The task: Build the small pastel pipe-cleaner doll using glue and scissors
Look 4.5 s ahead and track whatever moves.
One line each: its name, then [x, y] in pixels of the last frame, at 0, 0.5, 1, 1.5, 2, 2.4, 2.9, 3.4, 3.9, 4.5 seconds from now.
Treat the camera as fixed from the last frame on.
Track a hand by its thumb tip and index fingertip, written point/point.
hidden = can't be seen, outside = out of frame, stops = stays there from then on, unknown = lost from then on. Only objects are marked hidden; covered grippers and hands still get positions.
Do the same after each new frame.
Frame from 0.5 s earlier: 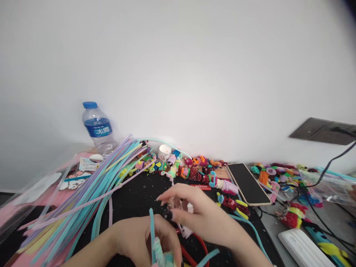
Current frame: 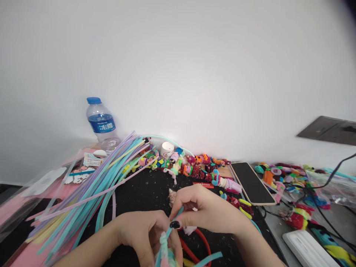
pastel pipe-cleaner doll: [166, 256] [175, 255] [182, 239] [192, 245] [181, 201] [176, 192] [182, 197] [185, 183] [183, 184] [180, 187]
right hand: [173, 221]/[171, 224] [177, 214]/[173, 216] [197, 204]/[198, 210] [189, 211]/[186, 212] [197, 176]/[192, 172] [176, 204]/[177, 190] [175, 209]/[180, 196] [196, 191]/[193, 189] [195, 189]/[194, 188] [192, 193]/[192, 191]

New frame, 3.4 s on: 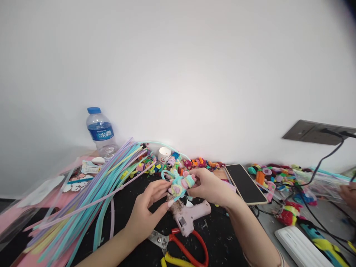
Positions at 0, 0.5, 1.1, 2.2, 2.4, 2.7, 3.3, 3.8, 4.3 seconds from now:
pastel pipe-cleaner doll: [181, 185] [179, 187] [176, 189] [160, 180] [164, 185] [164, 190] [164, 193] [162, 196] [163, 196]
left hand: [168, 201]/[168, 184] [172, 202]/[173, 185] [173, 206]/[175, 186] [171, 195]/[165, 191] [174, 201]/[167, 197] [176, 215]/[168, 205] [174, 212]/[169, 205] [174, 214]/[166, 210] [173, 212]/[165, 212]
right hand: [192, 192]/[189, 191] [191, 191]/[190, 190] [188, 194]/[188, 192] [173, 205]/[173, 202] [168, 214]/[171, 215] [166, 222]/[170, 219] [177, 213]/[174, 223] [179, 221]/[167, 220] [179, 221]/[165, 218]

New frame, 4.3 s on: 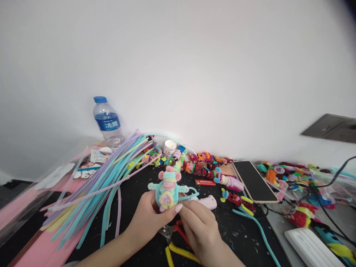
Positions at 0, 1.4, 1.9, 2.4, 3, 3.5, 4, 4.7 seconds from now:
pastel pipe-cleaner doll: [168, 188] [165, 187] [168, 186] [170, 186] [175, 191] [177, 194] [178, 194] [181, 191]
left hand: [179, 205]/[170, 204] [178, 203]/[167, 207] [175, 197]/[164, 211] [177, 199]/[172, 209] [179, 207]/[164, 216] [178, 210]/[165, 219] [178, 207]/[167, 218] [177, 203]/[170, 218]
right hand: [185, 214]/[171, 210] [183, 211]/[176, 208] [184, 207]/[180, 213] [186, 206]/[182, 215] [181, 213]/[187, 187] [185, 209]/[182, 189] [184, 211]/[179, 195] [183, 211]/[178, 189]

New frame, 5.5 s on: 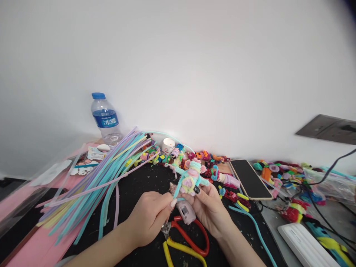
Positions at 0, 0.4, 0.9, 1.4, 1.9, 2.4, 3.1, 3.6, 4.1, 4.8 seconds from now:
pastel pipe-cleaner doll: [190, 179] [191, 179] [190, 181] [190, 180] [187, 182] [186, 182] [191, 176] [185, 149] [183, 152] [185, 150]
left hand: [172, 202]/[167, 220] [175, 204]/[169, 219] [176, 208]/[170, 221] [172, 191]/[172, 204] [174, 188]/[173, 196] [171, 196]/[179, 201] [182, 187]/[180, 168] [180, 158]/[185, 143] [179, 159]/[174, 156] [179, 150]/[180, 151]
right hand: [195, 188]/[194, 178] [196, 190]/[195, 181] [195, 192]/[194, 188] [195, 191]/[191, 182] [193, 193]/[189, 179] [193, 193]/[191, 182] [204, 185]/[195, 166] [195, 152]/[192, 142] [190, 151]/[187, 149] [193, 149]/[190, 148]

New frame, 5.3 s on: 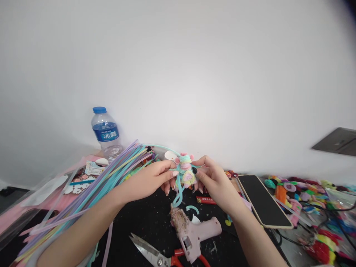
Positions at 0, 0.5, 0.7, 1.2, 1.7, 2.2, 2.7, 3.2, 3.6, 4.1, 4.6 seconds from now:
left hand: [179, 172]/[181, 179] [178, 167]/[186, 165] [180, 168]/[188, 164] [181, 168]/[185, 156] [182, 167]/[182, 164] [182, 167]/[180, 165] [183, 171]/[181, 169] [186, 180]/[184, 164] [186, 177]/[185, 161] [184, 174]/[186, 165] [184, 180]/[182, 177]
right hand: [195, 169]/[193, 167] [195, 174]/[192, 166] [196, 175]/[192, 165] [198, 172]/[195, 158] [198, 173]/[193, 161] [196, 174]/[192, 163] [195, 180]/[193, 172] [194, 179]/[194, 167] [194, 175]/[196, 177] [195, 179]/[196, 180] [194, 182]/[189, 185]

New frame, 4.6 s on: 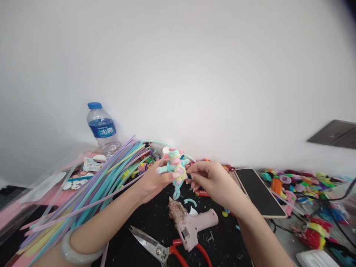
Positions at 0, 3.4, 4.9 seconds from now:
pastel pipe-cleaner doll: [176, 165] [141, 180] [140, 181]
red and yellow handled scissors: [165, 253] hidden [162, 237]
left hand: [181, 174]/[179, 171] [155, 187]/[141, 180] [155, 187]/[138, 183]

